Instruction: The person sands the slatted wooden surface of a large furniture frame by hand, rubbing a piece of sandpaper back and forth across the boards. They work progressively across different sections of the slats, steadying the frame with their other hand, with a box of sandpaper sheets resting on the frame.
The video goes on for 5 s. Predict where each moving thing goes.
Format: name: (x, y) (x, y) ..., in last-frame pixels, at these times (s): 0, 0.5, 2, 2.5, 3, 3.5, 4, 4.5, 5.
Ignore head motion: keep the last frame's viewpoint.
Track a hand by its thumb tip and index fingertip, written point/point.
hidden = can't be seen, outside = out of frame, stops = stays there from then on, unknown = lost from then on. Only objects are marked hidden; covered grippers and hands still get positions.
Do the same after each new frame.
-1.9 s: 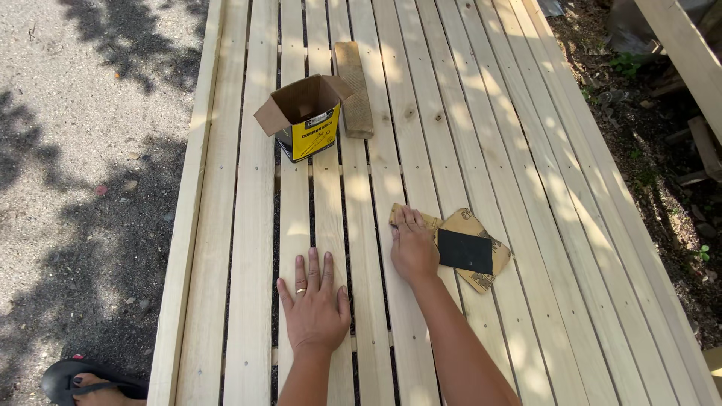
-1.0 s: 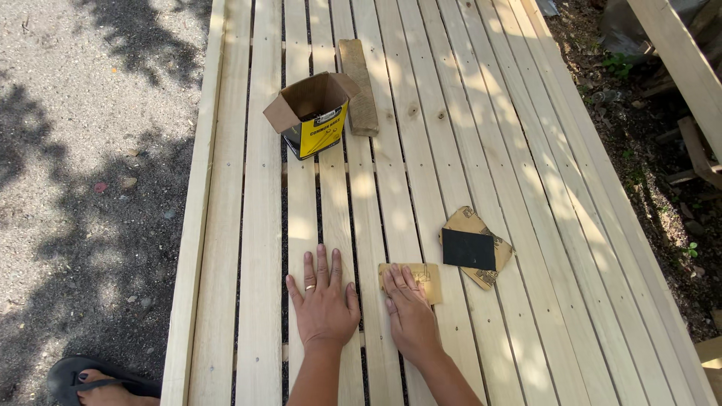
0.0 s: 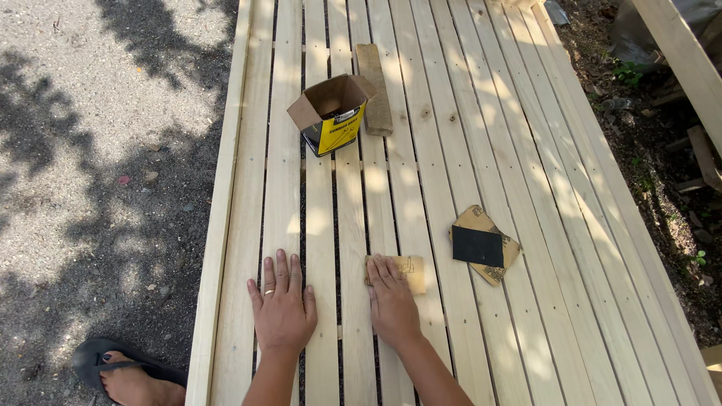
tan-backed sandpaper piece: (396, 274) (400, 275) (406, 234) (400, 192) (415, 345) (393, 183) (372, 281) (356, 215) (351, 300)
left hand: (307, 288)/(292, 255) (312, 281)/(297, 248) (311, 282)/(297, 248) (308, 282)/(295, 247) (309, 280)/(295, 246) (307, 278)/(294, 242) (310, 275)/(295, 242) (305, 272)/(294, 237) (345, 296)/(323, 253)
right hand: (375, 290)/(372, 263) (377, 290)/(376, 263) (384, 246)/(387, 223) (379, 201)/(381, 182) (390, 362)/(388, 325) (369, 186)/(371, 168) (352, 300)/(349, 271) (334, 229)/(334, 204) (353, 305)/(346, 300)

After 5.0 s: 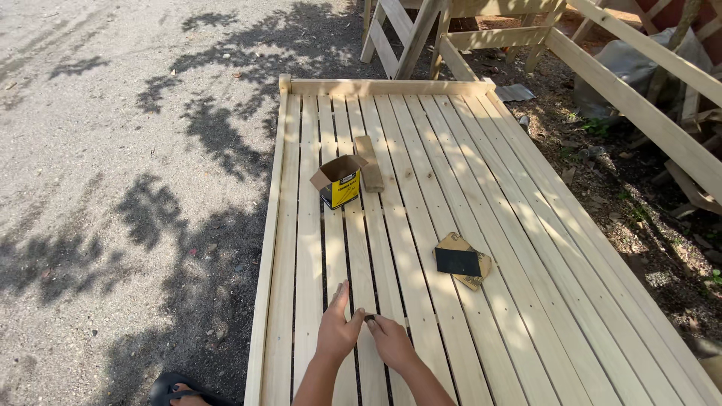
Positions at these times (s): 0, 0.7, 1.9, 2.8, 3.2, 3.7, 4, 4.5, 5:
tan-backed sandpaper piece: (369, 318) (391, 274) (323, 238) (316, 232) (334, 388) (336, 231) (347, 347) (342, 239) (307, 375)
left hand: (362, 311)/(343, 281) (377, 237)/(391, 250) (343, 239)/(341, 224) (337, 234)/(335, 220) (359, 399)/(358, 372) (356, 233)/(354, 219) (367, 360)/(368, 334) (360, 243)/(358, 230) (325, 388)/(324, 361)
right hand: (372, 324)/(367, 323) (410, 240)/(400, 243) (395, 290)/(407, 270) (396, 289)/(407, 268) (394, 288)/(405, 267) (394, 289)/(406, 268) (394, 287)/(405, 266) stops

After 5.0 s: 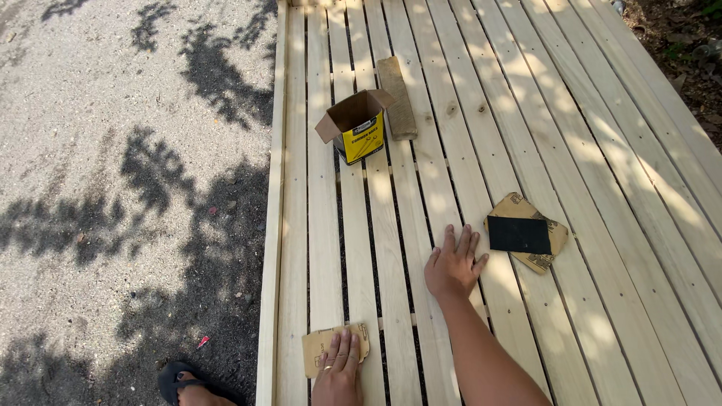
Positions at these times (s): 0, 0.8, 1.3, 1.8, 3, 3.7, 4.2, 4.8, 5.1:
tan-backed sandpaper piece: (335, 348) (321, 285) (325, 184) (309, 334) (306, 173) (302, 318) (296, 187) (305, 323) (302, 194)
left hand: (356, 362)/(353, 333) (342, 298)/(341, 272) (346, 186)/(344, 170) (332, 341)/(326, 315) (324, 177)/(301, 164) (314, 337)/(303, 320) (311, 198)/(294, 180) (315, 341)/(311, 311) (311, 201)/(305, 183)
right hand: (432, 249)/(451, 225) (398, 255)/(423, 230) (399, 256)/(424, 232) (397, 251)/(421, 226) (398, 256)/(422, 231) (394, 249)/(418, 224) (397, 255)/(422, 229) stops

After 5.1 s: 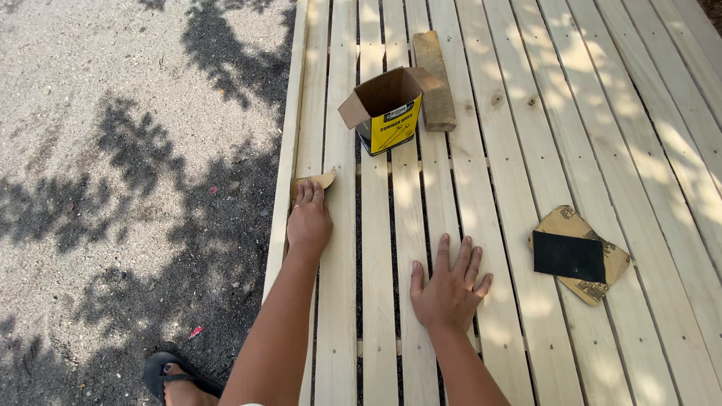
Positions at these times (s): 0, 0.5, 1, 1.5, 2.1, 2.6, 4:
tan-backed sandpaper piece: (314, 185) (305, 344) (314, 167) (304, 359) (314, 188) (307, 272) (314, 231)
left hand: (324, 194)/(317, 173) (319, 359)/(309, 326) (327, 176)/(319, 157) (315, 374)/(310, 339) (323, 195)/(316, 175) (311, 296)/(302, 268) (321, 247)/(318, 221)

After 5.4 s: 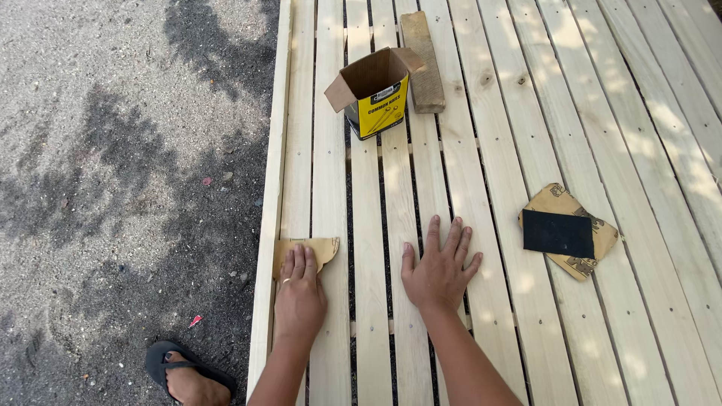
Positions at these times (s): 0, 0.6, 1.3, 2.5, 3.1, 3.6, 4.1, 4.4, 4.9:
tan-backed sandpaper piece: (306, 256) (345, 275) (369, 163) (309, 248) (300, 205) (311, 184) (295, 164) (296, 161) (300, 146)
left hand: (312, 273)/(306, 248) (352, 301)/(350, 272) (381, 176)/(377, 153) (269, 256)/(272, 258) (276, 273)/(282, 274) (273, 276)/(281, 279) (269, 278)/(275, 282) stops
right hand: (409, 246)/(439, 219) (410, 245)/(438, 218) (424, 247)/(437, 219) (317, 258)/(320, 243) (295, 210)/(302, 185) (308, 200)/(311, 187) (298, 197)/(304, 174) (297, 191)/(301, 167) (301, 168)/(309, 147)

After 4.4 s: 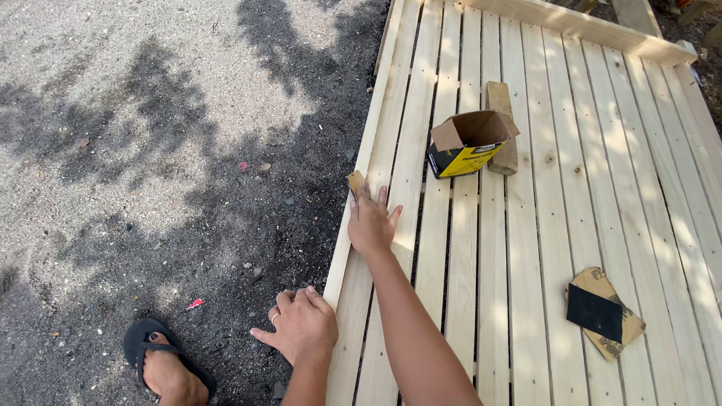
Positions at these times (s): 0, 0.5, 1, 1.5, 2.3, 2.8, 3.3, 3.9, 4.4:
tan-backed sandpaper piece: (358, 186) (363, 172) (352, 214) (347, 246) (352, 191) (337, 224) (337, 220) (342, 208) (332, 250)
right hand: (352, 213)/(359, 192) (359, 193)/(368, 175) (348, 235)/(356, 211) (345, 271)/(351, 242) (350, 214)/(356, 191) (339, 240)/(335, 218) (339, 241)/(340, 237) (341, 229)/(341, 223) (346, 243)/(345, 240)

